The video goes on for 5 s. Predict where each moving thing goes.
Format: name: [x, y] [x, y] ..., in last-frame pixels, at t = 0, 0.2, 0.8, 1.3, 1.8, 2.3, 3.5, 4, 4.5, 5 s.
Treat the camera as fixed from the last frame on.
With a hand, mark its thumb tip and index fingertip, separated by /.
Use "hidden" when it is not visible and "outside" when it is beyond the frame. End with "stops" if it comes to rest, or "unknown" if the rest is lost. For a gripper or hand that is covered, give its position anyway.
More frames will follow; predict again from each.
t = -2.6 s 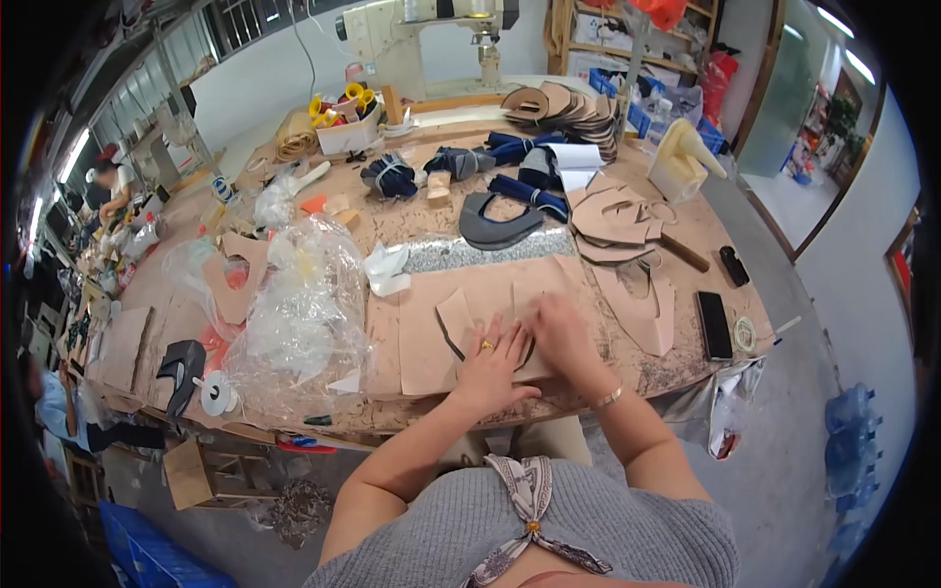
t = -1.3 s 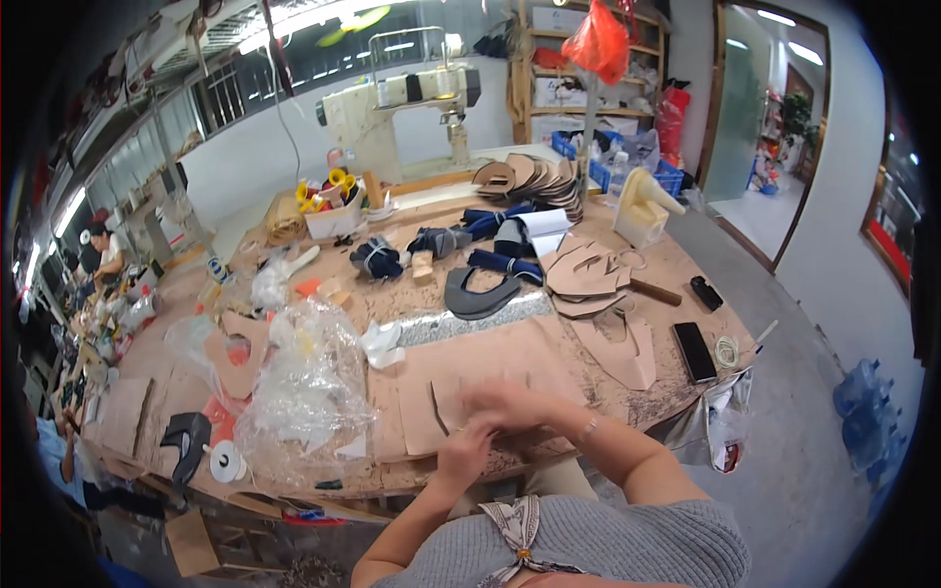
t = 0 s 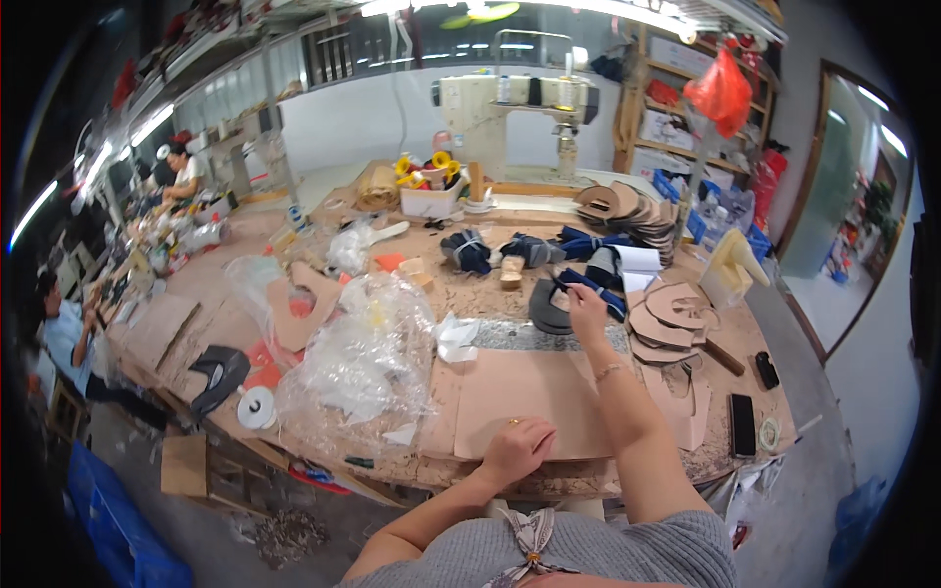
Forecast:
gray U-shaped shoe upper: [550, 310] [536, 402] [536, 421] [536, 421] [536, 421] [536, 421] [548, 415] [550, 426] stops
white toe reinforcement piece: hidden [452, 336] [497, 378] [463, 373] [527, 448] [532, 424] [538, 425] [543, 431] [531, 429] [531, 429]
tan U-shaped lining piece: [685, 419] [685, 419] [685, 419] [685, 419] [685, 419] [685, 419] [685, 419] [683, 405] [628, 415] [596, 437]
left hand: [549, 433]/[549, 426] [472, 357]/[464, 346] [503, 381]/[492, 365] [462, 401]/[434, 370] [517, 429]/[514, 413] [517, 402]/[521, 378] [558, 483]/[549, 426] [562, 475]/[548, 431] [587, 446]/[584, 426] [598, 446]/[598, 441]
right hand: [569, 291]/[569, 288] [557, 393]/[553, 385] [516, 376]/[514, 367] [495, 323]/[521, 307] [550, 449]/[548, 445] [554, 428]/[556, 418] [575, 419]/[582, 410] [677, 433]/[686, 415] [633, 408]/[623, 412] [608, 426]/[588, 422]

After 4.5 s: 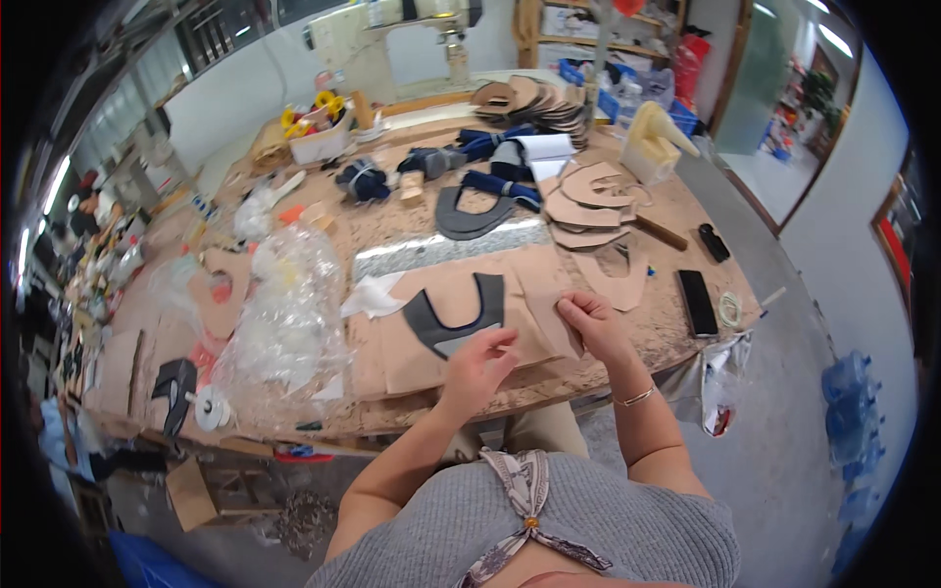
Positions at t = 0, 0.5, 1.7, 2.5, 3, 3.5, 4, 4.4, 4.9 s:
tan U-shaped lining piece: [551, 312] [520, 342] [465, 335] [457, 333] [456, 333] [452, 322] [456, 320] [448, 325] [438, 331]
left hand: [519, 353]/[512, 331] [533, 351]/[532, 345] [444, 334]/[418, 311] [422, 312]/[400, 288] [418, 308]/[396, 278] [500, 355]/[481, 305] [506, 375]/[488, 318] [507, 391]/[486, 329] [518, 408]/[490, 348]
right hand: [562, 302]/[553, 308] [538, 327]/[516, 326] [488, 319]/[494, 307] [485, 328]/[497, 308] [483, 327]/[491, 304] [490, 290]/[495, 284] [495, 285]/[500, 283] [473, 333]/[476, 297] [443, 353]/[440, 287]

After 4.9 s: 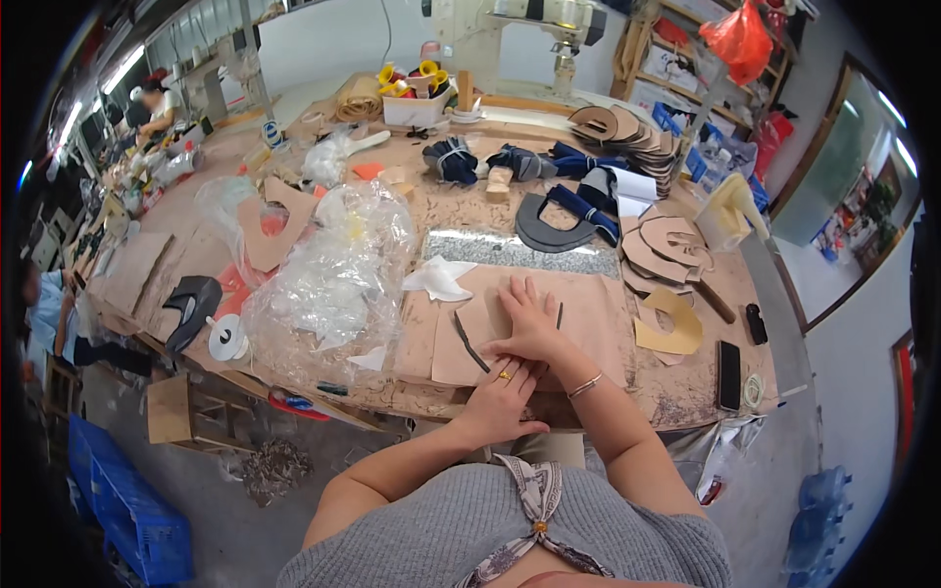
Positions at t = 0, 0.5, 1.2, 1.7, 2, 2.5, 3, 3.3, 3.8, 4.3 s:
tan U-shaped lining piece: [493, 332] [494, 336] [636, 229] [661, 245] stops
gray U-shaped shoe upper: [547, 237] [547, 237] [547, 237] [543, 233] [532, 223] [523, 308] [546, 340] stops
small stack of white reinforcement pieces: [438, 278] [438, 278] [438, 278] [438, 278] [438, 278] [444, 278] [497, 295] [484, 308] [509, 311] [476, 304]
left hand: [547, 428]/[539, 364] [535, 418]/[533, 369] [478, 379]/[478, 364] [489, 385]/[491, 372] [489, 386]/[490, 374] [431, 273]/[424, 254] [466, 301]/[469, 295] [468, 321]/[475, 323] [500, 331]/[497, 321] [465, 306]/[464, 302]
right hand: [487, 354]/[503, 289] [489, 297]/[498, 273] [654, 260]/[650, 244] [564, 249]/[555, 236] [533, 238]/[540, 234] [548, 319]/[538, 306] [492, 330]/[491, 316] [489, 333]/[492, 323] [513, 332]/[511, 332] [575, 302]/[570, 306]

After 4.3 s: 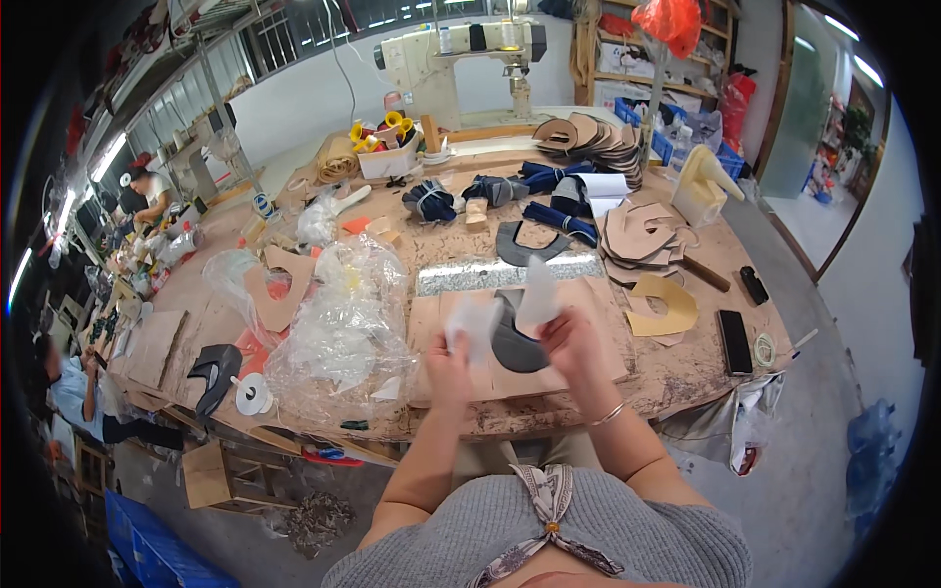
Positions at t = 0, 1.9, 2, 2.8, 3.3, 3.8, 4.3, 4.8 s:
small stack of white reinforcement pieces: [470, 326] [437, 331] stops
white toe reinforcement piece: [537, 297] [535, 346] [530, 348] [527, 361] [526, 373] [525, 353] [522, 354] [528, 361]
translucent white backing paper: hidden [560, 303] [587, 296] hidden hidden hidden hidden hidden
left hand: [461, 330]/[460, 327] [513, 343]/[514, 333] [507, 344]/[508, 335] [512, 360]/[514, 349] [515, 365]/[513, 346] [523, 351]/[512, 330] [511, 348]/[503, 321] [549, 417]/[535, 363]
right hand: [561, 305]/[557, 311] [603, 288]/[599, 293] [613, 286]/[608, 290] [659, 452]/[659, 450] [549, 361]/[547, 352] [540, 358]/[550, 344] [542, 359]/[548, 348] [582, 342]/[588, 337]

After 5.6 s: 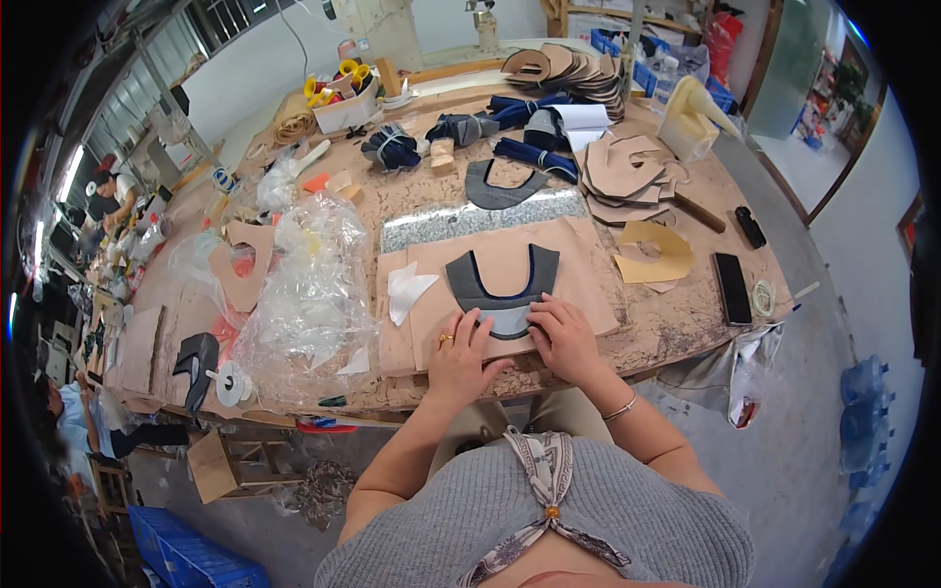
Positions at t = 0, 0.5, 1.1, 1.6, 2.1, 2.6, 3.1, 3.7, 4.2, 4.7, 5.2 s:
gray U-shaped shoe upper: [503, 304] [511, 302] [493, 323] [493, 323] [493, 323] [493, 323] [493, 323] [493, 323] [493, 323] [498, 330] [519, 297]
tan U-shaped lining with yellow underside: [663, 257] [663, 257] [660, 258] [618, 270] [536, 323] [507, 301] [498, 309] [499, 306] [497, 307] [497, 307] [504, 312]
left hand: [509, 363]/[488, 320] [508, 362]/[487, 321] [506, 361]/[490, 321] [534, 383]/[529, 362] [537, 347]/[544, 331] [494, 303]/[491, 289] [480, 306]/[464, 297] [519, 343]/[486, 294] [453, 303]/[436, 288] [471, 302]/[434, 270] [485, 305]/[487, 288]
right hand: [535, 331]/[533, 318] [533, 332]/[532, 320] [678, 250]/[694, 240] [637, 271]/[642, 267] [553, 370]/[553, 360] [540, 293]/[541, 287] [522, 305]/[541, 300] [522, 311]/[532, 293] [522, 307]/[535, 297] [522, 308]/[535, 297] [520, 309]/[529, 290]

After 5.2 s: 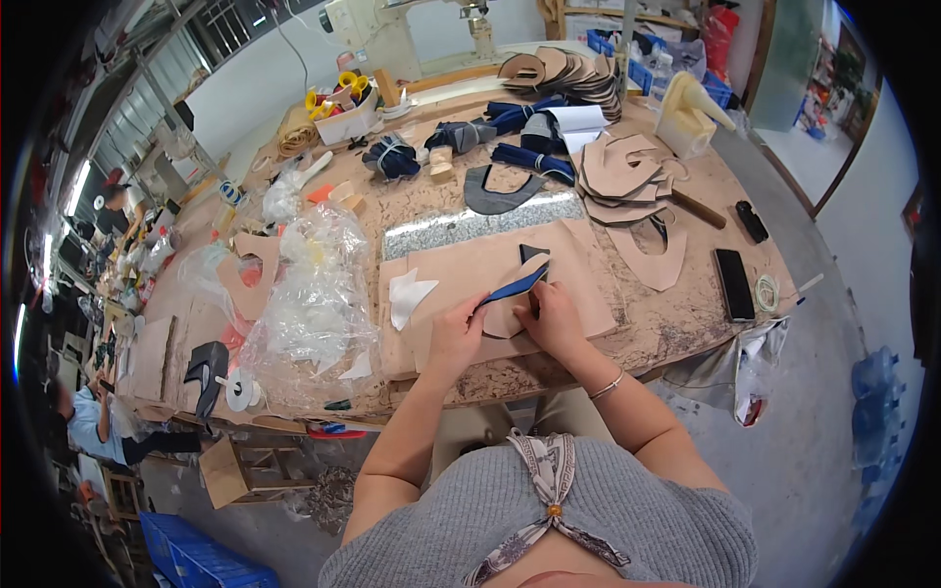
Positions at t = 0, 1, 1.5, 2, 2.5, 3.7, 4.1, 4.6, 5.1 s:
gray U-shaped shoe upper: [507, 298] [486, 331] [488, 319] [471, 303] [490, 323] [524, 311] [505, 314] [498, 315] [471, 305]
tan U-shaped lining with yellow underside: [503, 315] [494, 310] [493, 295] [500, 297] [502, 296] [494, 297] [492, 293] [492, 294] [501, 304]
left hand: [484, 309]/[485, 291] [454, 284]/[436, 255] [453, 286]/[450, 265] [473, 308]/[456, 269] [489, 313]/[472, 277] [459, 295]/[451, 270] [461, 297]/[452, 266] [463, 294]/[455, 266] [448, 283]/[452, 274]
right hand: [519, 312]/[528, 292] [522, 310]/[532, 285] [485, 315]/[486, 279] [489, 312]/[487, 294] [500, 310]/[503, 293] [468, 322]/[480, 307] [467, 291]/[473, 276] [469, 293]/[473, 280] [497, 322]/[498, 318]

